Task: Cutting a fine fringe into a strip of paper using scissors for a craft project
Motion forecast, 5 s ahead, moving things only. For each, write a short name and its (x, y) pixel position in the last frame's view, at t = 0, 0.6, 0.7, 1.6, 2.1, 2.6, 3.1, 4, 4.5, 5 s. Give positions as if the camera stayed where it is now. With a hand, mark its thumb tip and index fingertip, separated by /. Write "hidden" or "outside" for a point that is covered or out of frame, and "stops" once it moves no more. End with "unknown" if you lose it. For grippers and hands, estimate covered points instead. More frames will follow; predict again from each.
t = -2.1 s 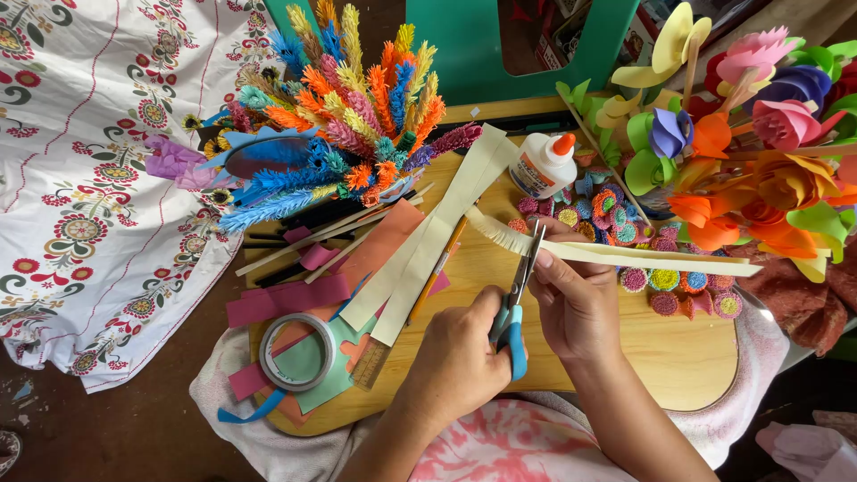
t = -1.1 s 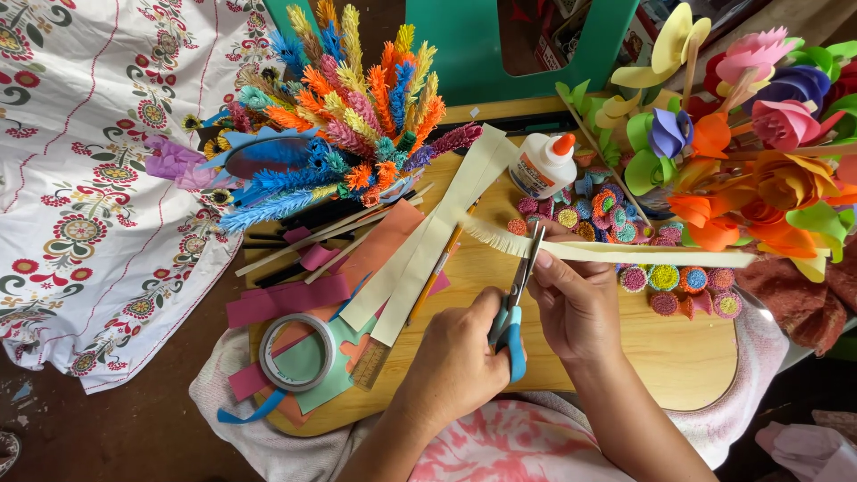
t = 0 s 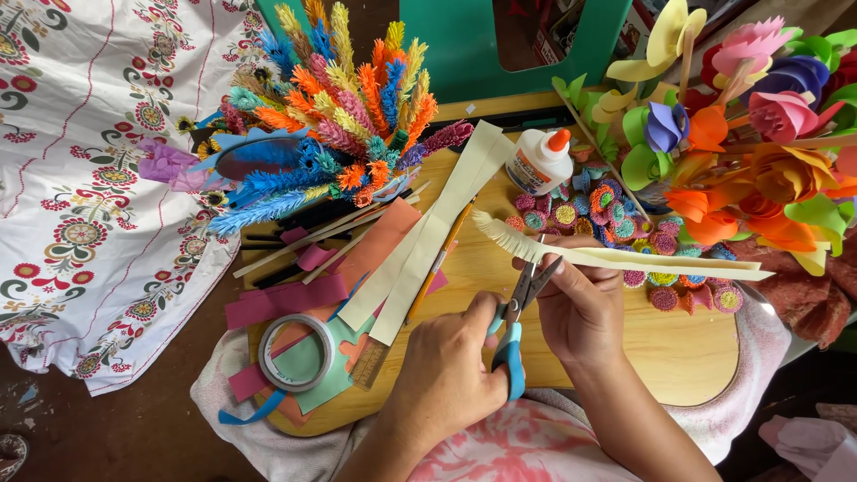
left hand: (498, 361)/(505, 316) (506, 363)/(509, 329) (510, 361)/(506, 333) (514, 356)/(506, 334) (514, 353)/(506, 335) (511, 350)/(505, 336) (498, 352)/(504, 332) (501, 368)/(515, 321) (503, 365)/(515, 323) (499, 359)/(513, 322)
right hand: (553, 262)/(552, 249) (554, 268)/(556, 254) (553, 271)/(555, 254) (554, 270)/(557, 253) (554, 267)/(555, 253) (553, 265)/(555, 255) (557, 266)/(553, 256) (571, 267)/(571, 259) (568, 265)/(568, 254) (561, 265)/(558, 257)

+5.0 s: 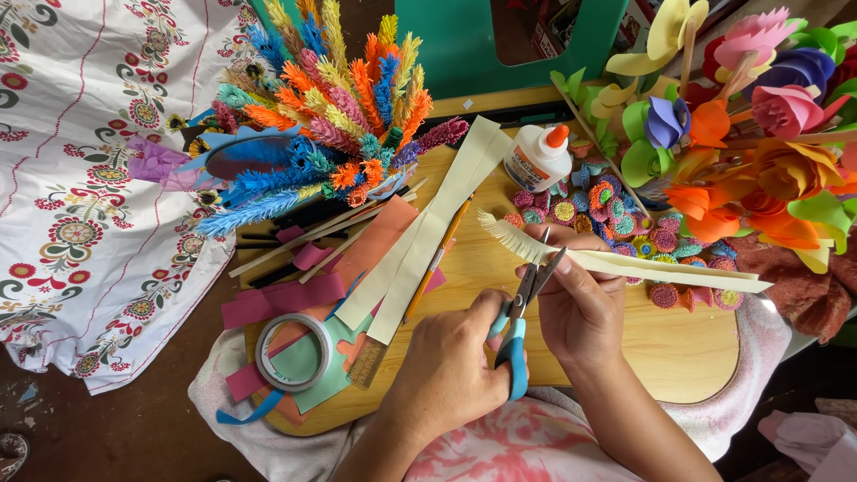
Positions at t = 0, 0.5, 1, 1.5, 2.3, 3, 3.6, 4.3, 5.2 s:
left hand: (497, 359)/(511, 321) (505, 361)/(506, 331) (512, 363)/(515, 322) (496, 365)/(509, 318) (507, 351)/(507, 324) (498, 350)/(502, 328) (509, 352)/(501, 333) (509, 348)/(499, 330) (503, 339)/(503, 323)
right hand: (559, 263)/(557, 255) (558, 265)/(559, 255) (563, 266)/(561, 257) (566, 267)/(563, 259) (551, 262)/(556, 262) (550, 260)/(555, 262) (550, 265)/(553, 262) (548, 265)/(549, 258) (542, 258)/(546, 254)

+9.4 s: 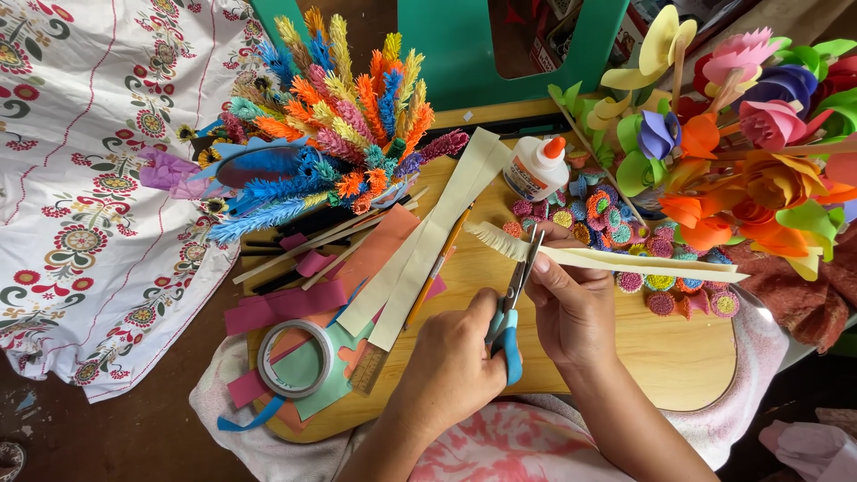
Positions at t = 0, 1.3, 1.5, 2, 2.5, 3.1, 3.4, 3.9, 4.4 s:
right hand: (536, 262)/(542, 259) (534, 266)/(540, 268) (534, 263)/(540, 259) (536, 263)/(540, 261) (535, 262)/(540, 257) (536, 259)/(540, 251) (537, 262)/(533, 241) (538, 264)/(528, 243) (538, 266)/(538, 264)

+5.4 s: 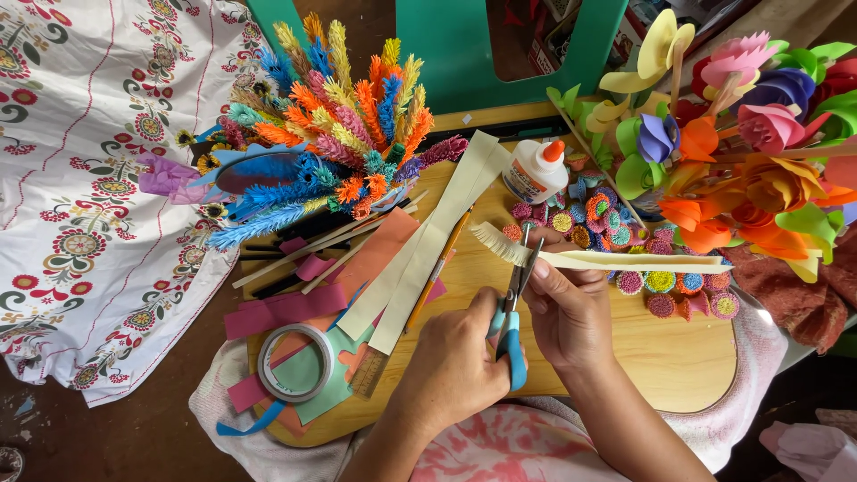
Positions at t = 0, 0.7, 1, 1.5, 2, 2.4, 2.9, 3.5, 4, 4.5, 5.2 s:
right hand: (537, 266)/(542, 266) (538, 269)/(541, 265) (539, 270)/(544, 270) (537, 270)/(541, 264) (539, 268)/(542, 262) (539, 262)/(543, 251) (537, 262)/(534, 238) (534, 267)/(539, 262) (534, 267)/(537, 263) (534, 267)/(538, 261) (535, 265)/(534, 249)

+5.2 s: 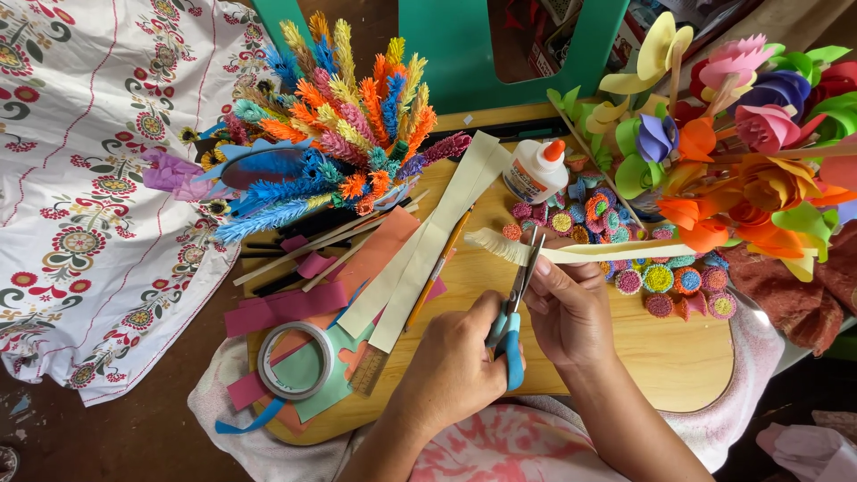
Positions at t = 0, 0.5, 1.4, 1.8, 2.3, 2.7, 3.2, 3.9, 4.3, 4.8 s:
blue-handled scissors: (512, 308) (511, 308) (512, 309) (511, 311) (511, 310) (511, 307) (511, 306) (512, 322) stops
cream fringed paper strip: (577, 253) (579, 257) (580, 258) (586, 262) (587, 259) (586, 257) (587, 257) (586, 254) (590, 259) (600, 262)
left hand: (502, 346)/(496, 335) (504, 346)/(496, 337) (500, 356)/(495, 336) (501, 358)/(496, 338) (501, 353)/(495, 338) (500, 351)/(495, 334) (504, 353)/(497, 334) (494, 365)/(498, 319) (498, 370)/(502, 319) (501, 368)/(499, 324)
right hand: (535, 264)/(534, 247) (537, 267)/(540, 263) (537, 266)/(527, 244) (537, 272)/(539, 262) (538, 268)/(540, 266) (536, 267)/(539, 258) (536, 267)/(540, 264) (559, 257)/(559, 261) (565, 266)/(559, 257) (567, 265)/(564, 255)

